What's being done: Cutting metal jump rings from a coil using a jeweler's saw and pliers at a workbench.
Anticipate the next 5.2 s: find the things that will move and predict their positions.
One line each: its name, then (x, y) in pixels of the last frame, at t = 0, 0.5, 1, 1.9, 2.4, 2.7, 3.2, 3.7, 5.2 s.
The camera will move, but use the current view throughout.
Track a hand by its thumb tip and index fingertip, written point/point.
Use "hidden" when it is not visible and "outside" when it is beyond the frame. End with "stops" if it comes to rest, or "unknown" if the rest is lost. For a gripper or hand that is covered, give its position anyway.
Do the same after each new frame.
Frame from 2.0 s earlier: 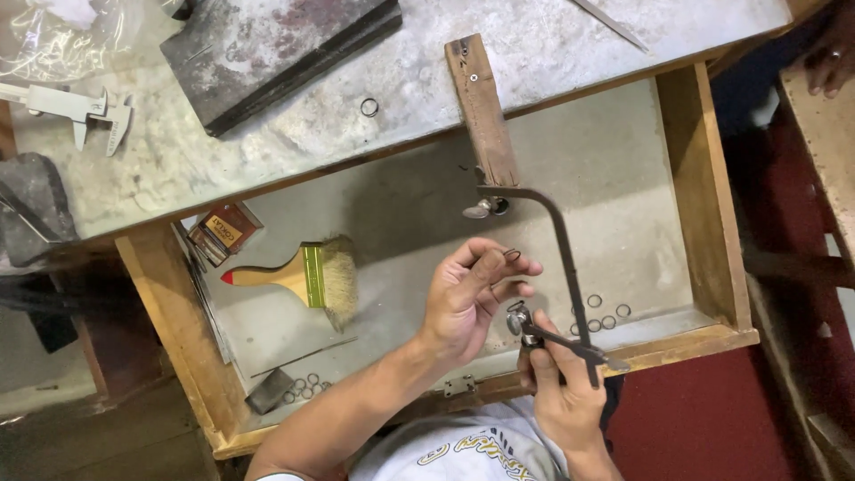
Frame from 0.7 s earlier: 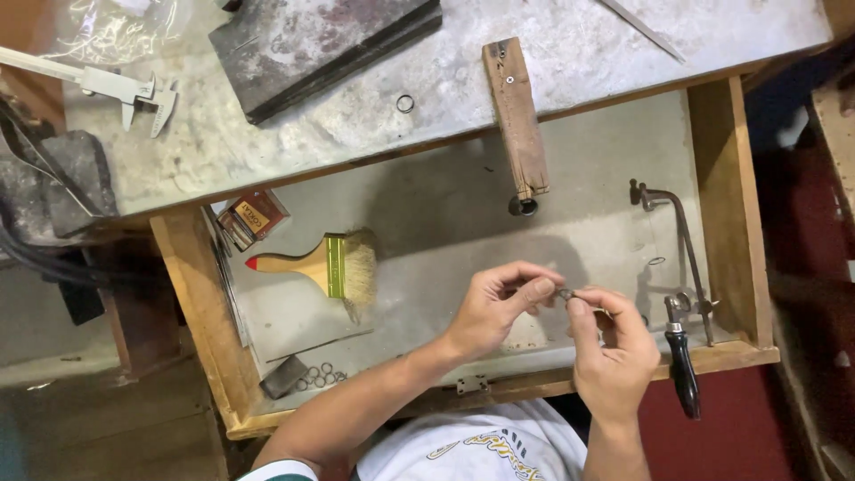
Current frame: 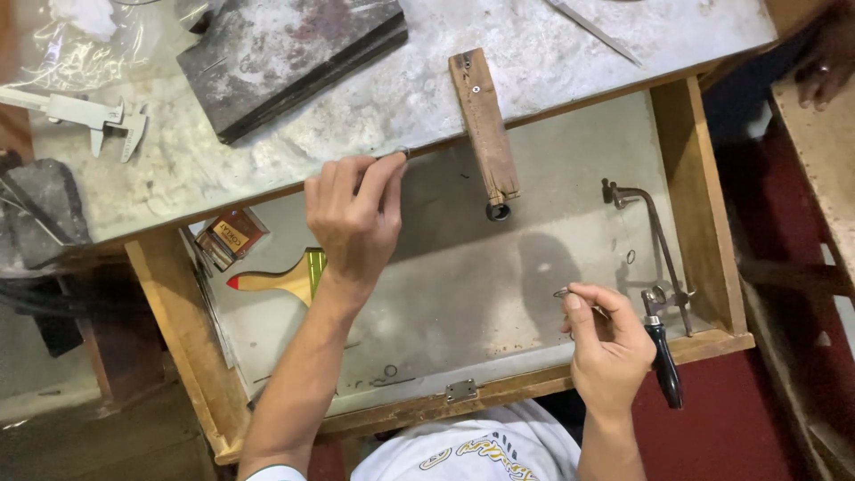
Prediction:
small metal jump ring: (562, 291) (537, 290) (540, 299) hidden hidden hidden hidden hidden hidden
small dark metal ring: (405, 152) (533, 303) (535, 305) (544, 325) (544, 331) (544, 328) (545, 342) (541, 313) (530, 318)
left hand: (395, 155)/(399, 162) (529, 313)/(525, 302) (528, 315)/(527, 305) (539, 340)/(535, 328) (538, 343)/(537, 332) (539, 340)/(534, 328) (534, 347)/(539, 341) (534, 323)/(532, 311) (512, 323)/(519, 321)
right hand: (573, 297)/(574, 289) (547, 292)/(544, 288) (534, 307)/(549, 291) (554, 316)/(554, 311) (557, 326)/(557, 317) (555, 317)/(555, 312) (558, 336)/(558, 332) (535, 308)/(549, 295) (515, 320)/(543, 313)

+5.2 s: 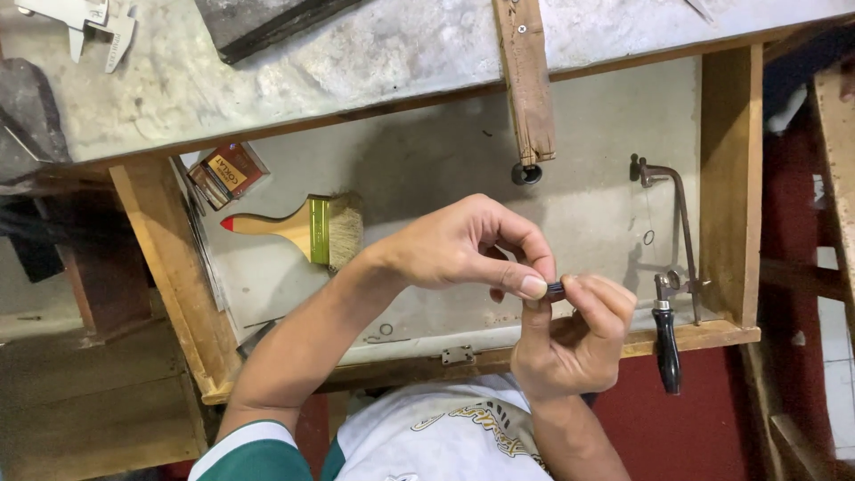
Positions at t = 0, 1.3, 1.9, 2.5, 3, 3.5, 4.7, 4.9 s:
small dark metal ring: (554, 290) (527, 309) (546, 291) (548, 290) (471, 148) (452, 141) (542, 263) hidden
dark wire coil: (526, 174) (526, 174) (526, 174) (526, 174) (526, 174) (526, 174) (556, 289) (561, 295)
left hand: (540, 293)/(545, 292) (511, 307)/(522, 305) (533, 293)/(540, 292) (535, 293)/(539, 291) (465, 160)/(465, 156) (450, 152)/(450, 143) (532, 280)/(539, 263) (530, 289)/(538, 276)
right hand: (537, 291)/(568, 286) (517, 310)/(546, 308) (531, 291)/(562, 287) (540, 294)/(564, 287) (596, 293)/(621, 264) (504, 185)/(537, 170) (581, 280)/(556, 262) (549, 313)/(553, 269)

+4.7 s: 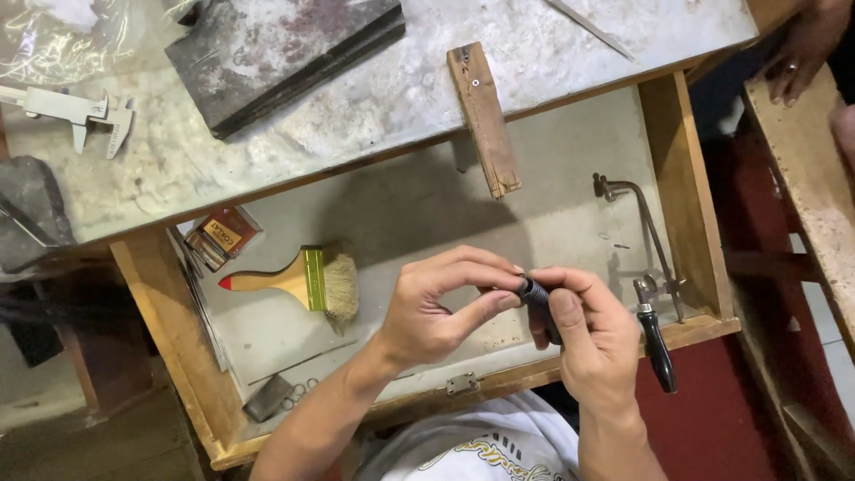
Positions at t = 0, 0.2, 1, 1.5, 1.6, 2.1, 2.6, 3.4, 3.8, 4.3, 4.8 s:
dark wire coil: (541, 306) (546, 310) (563, 326) (562, 326) (562, 327) (555, 332) (528, 308) (527, 291) (517, 292) (502, 310) (496, 311)
thin metal file: (578, 19) (578, 19) (578, 19) (578, 19) (578, 19) (578, 19) (578, 19) (578, 19) (578, 19) (530, 2) (509, 73)
left hand: (516, 300)/(520, 284) (516, 309)/(521, 296) (519, 324)/(524, 312) (522, 326)/(523, 314) (521, 325)/(523, 315) (512, 327)/(516, 318) (502, 307)/(503, 299) (495, 289)/(496, 281) (492, 291)/(494, 281) (480, 307)/(478, 295) (480, 314)/(480, 301)
right hand: (561, 295)/(537, 281) (537, 328)/(535, 287) (538, 327)/(547, 303) (537, 326)/(547, 305) (537, 326)/(547, 305) (533, 334)/(544, 311) (532, 333)/(543, 290) (648, 279)/(653, 263) (624, 91)/(633, 71) (574, 34)/(592, 21) (594, 116)/(589, 125)

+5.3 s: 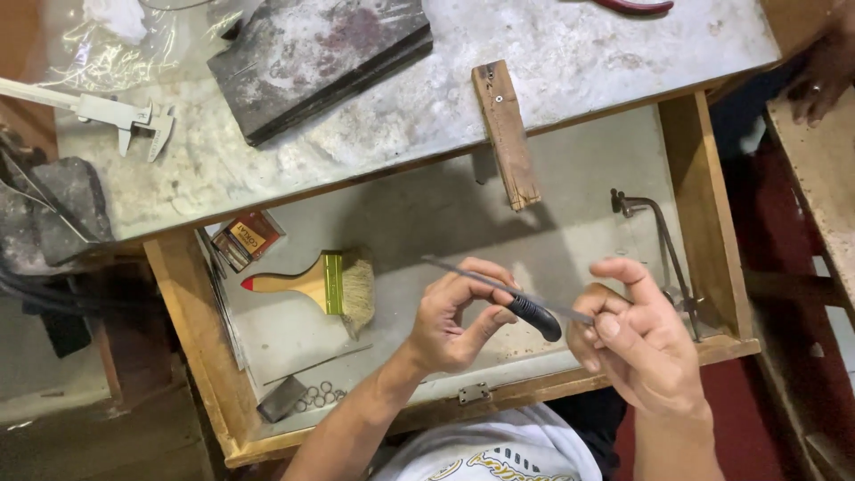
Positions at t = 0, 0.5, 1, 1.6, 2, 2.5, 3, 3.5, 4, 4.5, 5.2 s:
dark wire coil: (536, 317) (534, 310) (546, 323) (550, 331) (546, 328) (534, 322) (539, 328) (531, 300) (541, 288) stops
thin metal file: (522, 297) (578, 247) (568, 285) (568, 282) (559, 283) (687, 255) (736, 271) (721, 320) (640, 366) (620, 359) (614, 357)
left hand: (510, 313)/(509, 301) (513, 306)/(512, 297) (515, 324)/(520, 314) (518, 331)/(521, 324) (516, 333)/(517, 321) (507, 321)/(507, 311) (507, 330)/(507, 323) (508, 304)/(509, 295) (517, 294)/(516, 285) stops
right hand: (603, 323)/(594, 273) (556, 316)/(553, 282) (529, 330)/(540, 313) (531, 339)/(543, 325) (528, 343)/(539, 321) (654, 301)/(615, 293) (680, 309)/(641, 300) (650, 320)/(625, 321) (569, 327)/(575, 319) (550, 318)/(568, 318) (545, 319)/(565, 317)

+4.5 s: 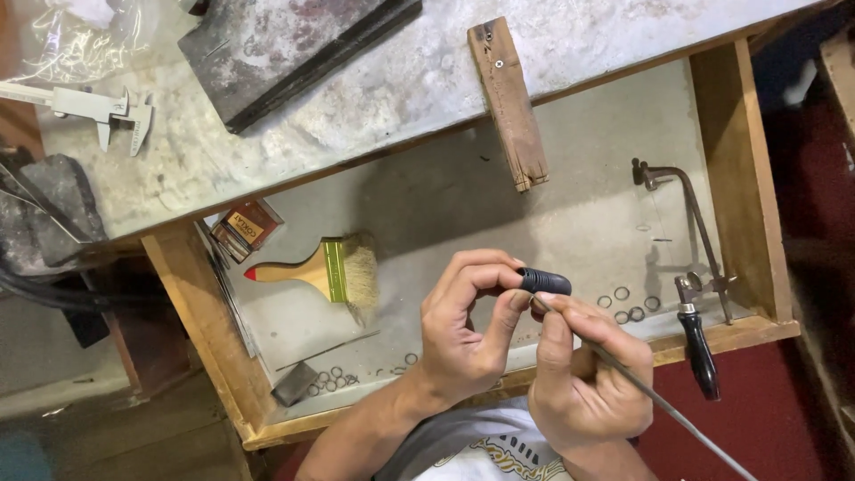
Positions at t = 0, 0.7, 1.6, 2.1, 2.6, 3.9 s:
dark wire coil: (544, 281) (544, 282) (544, 281) (541, 282) (545, 286) (546, 319)
thin metal file: (631, 378) (624, 377) (630, 384) (611, 393) (650, 398) outside
left hand: (519, 290)/(519, 282) (519, 293)/(519, 284) (518, 293)/(518, 282) (516, 292)/(517, 285) (517, 292)/(517, 282) (520, 308)/(526, 303)
right hand: (555, 316)/(576, 316) (550, 318)/(572, 316) (549, 316)/(571, 314) (542, 321)/(568, 324) (585, 335)/(602, 334) (543, 333)/(561, 298)

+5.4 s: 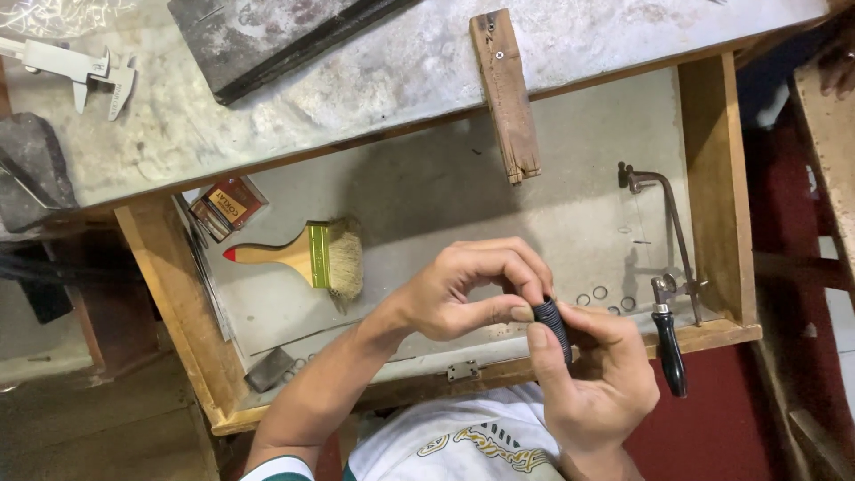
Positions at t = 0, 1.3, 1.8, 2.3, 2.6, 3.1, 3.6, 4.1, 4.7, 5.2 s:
small dark metal ring: hidden hidden hidden hidden hidden (425, 105) (407, 86) stops
dark wire coil: (554, 329) (553, 334) (554, 327) (559, 306) (559, 302) (548, 280) (552, 277) (516, 256) (517, 193) (510, 185)
left hand: (531, 312)/(535, 305) (530, 313)/(537, 308) (533, 309)/(540, 304) (544, 292)/(546, 289) (544, 290)/(546, 285) (428, 117)/(423, 113) (440, 127)/(430, 119) (515, 237)/(531, 226) (510, 198)/(509, 164) (507, 197)/(506, 160)
right hand: (540, 328)/(568, 311) (536, 331)/(568, 317) (539, 326)/(567, 314) (550, 305)/(568, 296) (547, 302)/(565, 293) (546, 289)/(552, 271) (552, 288)/(560, 266) (525, 264)/(523, 229) (526, 204)/(536, 205) (523, 193)/(531, 196)

